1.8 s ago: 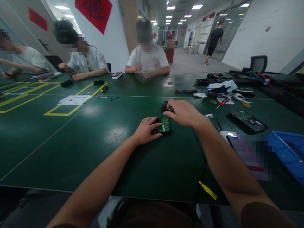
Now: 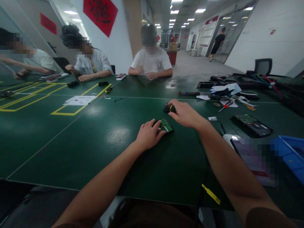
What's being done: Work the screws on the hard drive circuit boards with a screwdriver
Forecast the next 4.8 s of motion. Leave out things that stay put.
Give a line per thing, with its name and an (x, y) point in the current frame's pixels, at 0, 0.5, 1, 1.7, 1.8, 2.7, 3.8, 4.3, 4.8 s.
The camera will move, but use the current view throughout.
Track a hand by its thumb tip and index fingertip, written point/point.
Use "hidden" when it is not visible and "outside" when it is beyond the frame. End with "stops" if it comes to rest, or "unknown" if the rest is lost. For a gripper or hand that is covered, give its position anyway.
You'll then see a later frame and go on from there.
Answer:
black and yellow screwdriver: (171, 109) (169, 108) (168, 109) (171, 107) (170, 107) (162, 106) (163, 108) (164, 108) (164, 113)
hard drive with green circuit board: (162, 127) (161, 134) (170, 134) (168, 133) (168, 133) (165, 131) (165, 129) (165, 130) (163, 133)
left hand: (164, 131)/(161, 121) (150, 121)/(153, 120) (160, 121)/(160, 118) (170, 103)/(172, 103) (169, 103)/(170, 103) (164, 102)/(168, 101) (166, 100)/(168, 103) (168, 101)/(170, 104) (170, 106)/(174, 110)
right hand: (171, 113)/(168, 106) (168, 111)/(166, 102) (167, 112)/(165, 101) (167, 110)/(169, 97) (166, 110)/(169, 98) (162, 139)/(165, 127) (165, 140)/(164, 126) (167, 143)/(163, 128) (165, 145)/(161, 130)

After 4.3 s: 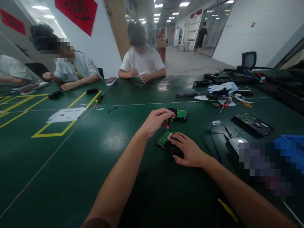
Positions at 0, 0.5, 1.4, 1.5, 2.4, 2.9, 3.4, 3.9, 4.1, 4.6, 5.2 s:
black and yellow screwdriver: (169, 122) (170, 128) (167, 125) (167, 126) (164, 124) (162, 122) (160, 121) (161, 121) (161, 121) (163, 122) (164, 122)
left hand: (173, 114)/(175, 116) (177, 120)/(181, 124) (172, 117)/(172, 118) (173, 118)/(172, 118) (167, 116)/(168, 118) (164, 114)/(166, 114) (162, 112)/(166, 114) (164, 113)/(166, 115) (163, 112)/(166, 115) (165, 114)/(169, 117) (167, 114)/(168, 115)

